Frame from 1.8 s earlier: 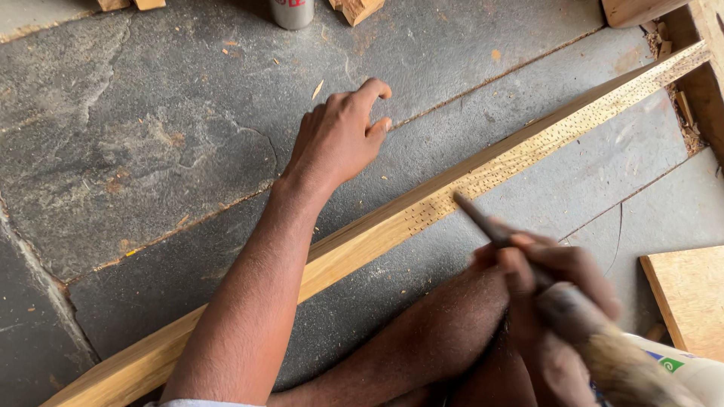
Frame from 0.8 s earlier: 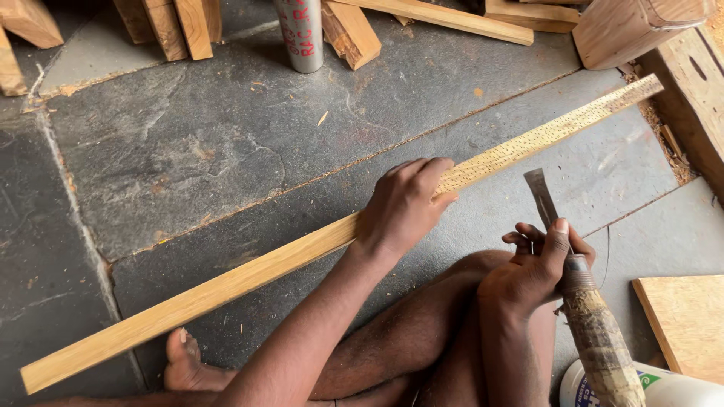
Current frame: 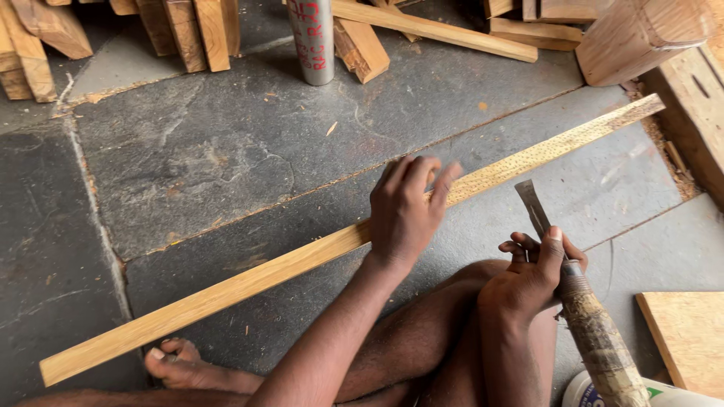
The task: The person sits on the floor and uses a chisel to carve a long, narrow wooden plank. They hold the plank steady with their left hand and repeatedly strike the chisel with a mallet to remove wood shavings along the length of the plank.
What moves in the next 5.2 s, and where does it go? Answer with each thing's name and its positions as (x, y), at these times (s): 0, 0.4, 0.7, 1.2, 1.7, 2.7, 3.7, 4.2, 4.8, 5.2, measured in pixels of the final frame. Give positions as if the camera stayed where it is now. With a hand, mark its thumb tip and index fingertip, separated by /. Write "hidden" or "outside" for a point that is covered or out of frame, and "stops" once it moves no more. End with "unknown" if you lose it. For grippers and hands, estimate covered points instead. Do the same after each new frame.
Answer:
wood-handled chisel: (572, 283) (574, 286) (577, 285) (557, 277) (507, 268) (432, 253) (455, 220) (451, 215) (427, 255) (443, 276)
long narrow wooden plank: (362, 233) (353, 241) (355, 236) (386, 223) (368, 207) stops
left hand: (455, 174)/(436, 171) (436, 159)/(424, 173) (359, 271)/(366, 207) (396, 255)/(390, 216) (361, 125)/(371, 113) (372, 123)/(371, 110) stops
right hand: (559, 234)/(560, 241) (559, 235)/(560, 243) (570, 236)/(570, 244) (543, 231)/(560, 230) (489, 241)/(500, 245) (406, 221)/(414, 227) (405, 216)/(408, 215) (411, 215)/(416, 220) (395, 226)/(401, 225) (441, 253)/(435, 229)

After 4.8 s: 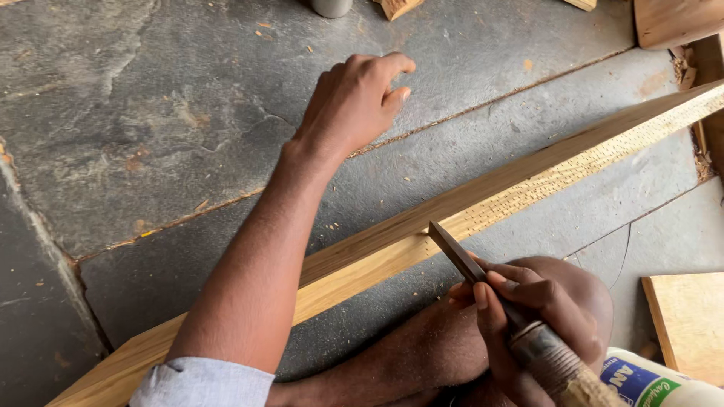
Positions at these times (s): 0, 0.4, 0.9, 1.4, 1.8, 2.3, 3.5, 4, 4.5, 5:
wood-handled chisel: (537, 345) (536, 351) (543, 355) (592, 335) (585, 345) (606, 324) (600, 319) (587, 342) (551, 344) (563, 345)
right hand: (480, 283)/(490, 285) (526, 311)/(523, 281) (522, 326)/(509, 299) (547, 325)/(548, 295) (538, 298)/(546, 275) (525, 293)/(527, 281) (550, 287)/(552, 285) (513, 275)/(518, 283) (496, 276)/(498, 281) (525, 295)/(523, 288)

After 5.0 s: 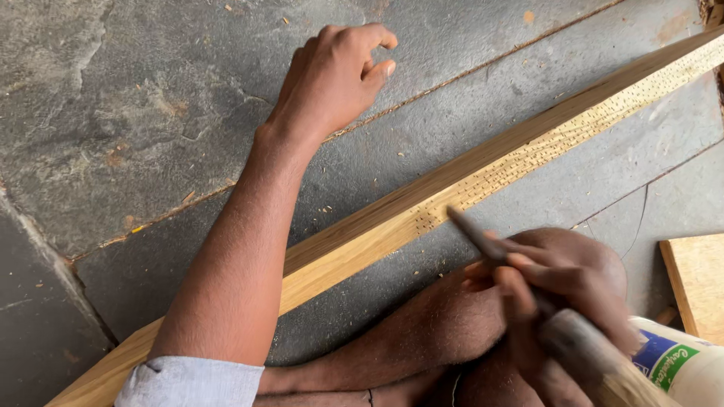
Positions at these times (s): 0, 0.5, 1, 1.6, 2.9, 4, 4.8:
wood-handled chisel: (563, 331) (622, 333) (554, 323) (589, 328) (618, 343) (633, 333) (638, 335)
right hand: (523, 279)/(522, 272) (542, 293)/(534, 264) (505, 268)/(507, 262) (505, 260)/(516, 247) (520, 270)/(521, 262) (552, 278)/(548, 266) (559, 259)/(559, 262)

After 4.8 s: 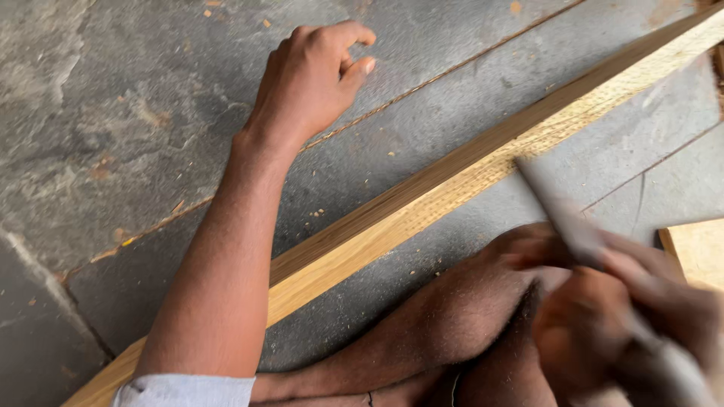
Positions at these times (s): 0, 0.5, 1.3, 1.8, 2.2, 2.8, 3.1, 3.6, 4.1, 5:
wood-handled chisel: (633, 328) (591, 315) (565, 303) (587, 305) (613, 319) (623, 334) (631, 327) (668, 334) (595, 310) (607, 382)
left hand: (366, 66)/(366, 43) (370, 62)/(370, 37) (369, 67)/(367, 43) (369, 64)/(367, 41) (368, 69)/(367, 45) (367, 68)/(366, 46) (368, 67)/(367, 41) (373, 62)/(373, 35) (413, 234)/(402, 158) (396, 70)/(391, 52)
right hand: (552, 253)/(553, 256) (528, 266)/(547, 249) (494, 237)/(502, 236) (524, 251)/(534, 249) (531, 252)/(542, 254) (523, 258)/(539, 256) (545, 255)/(559, 246) (570, 267)/(589, 256) (568, 252)/(568, 252) (551, 307)/(562, 296)

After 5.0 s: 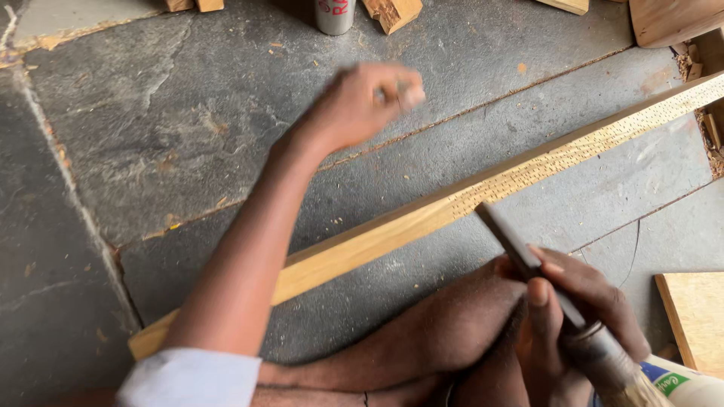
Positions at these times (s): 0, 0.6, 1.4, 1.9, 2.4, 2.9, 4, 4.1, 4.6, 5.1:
wood-handled chisel: (589, 346) (534, 302) (566, 293) (524, 314) (510, 309) (513, 299) (566, 321) (521, 305) (533, 321) (581, 309)
left hand: (422, 101)/(418, 89) (414, 125)/(410, 103) (414, 119)/(409, 99) (418, 115)/(411, 95) (413, 118)/(408, 99) (414, 115)/(410, 96) (412, 118)/(407, 98) stops
right hand: (543, 284)/(553, 277) (475, 249)/(492, 250) (509, 268)/(521, 274) (478, 266)/(484, 263) (468, 253)/(472, 244) (459, 266)/(469, 252) (553, 263)/(539, 241) (498, 258)/(493, 246) (493, 279)/(506, 267) (541, 264)/(540, 266)

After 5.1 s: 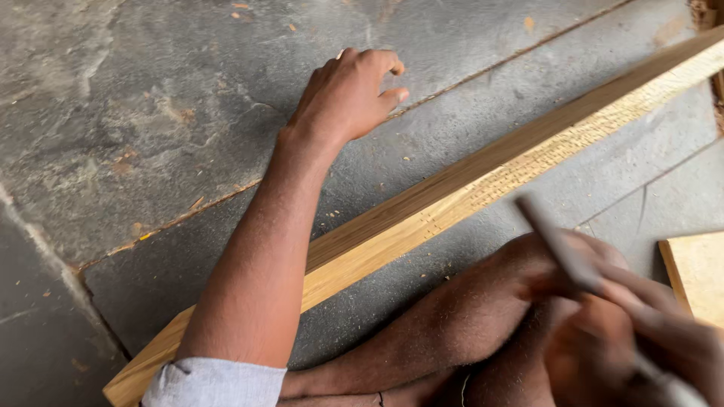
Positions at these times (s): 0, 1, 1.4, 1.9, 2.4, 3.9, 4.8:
wood-handled chisel: (628, 345) (563, 337) (555, 331) (558, 321) (597, 343) (566, 334) (599, 337)
right hand: (581, 290)/(574, 286) (511, 267)/(511, 267) (498, 268)/(504, 268) (489, 277)/(500, 271) (532, 262)/(541, 262) (524, 260)/(522, 258) (538, 276)/(550, 279)

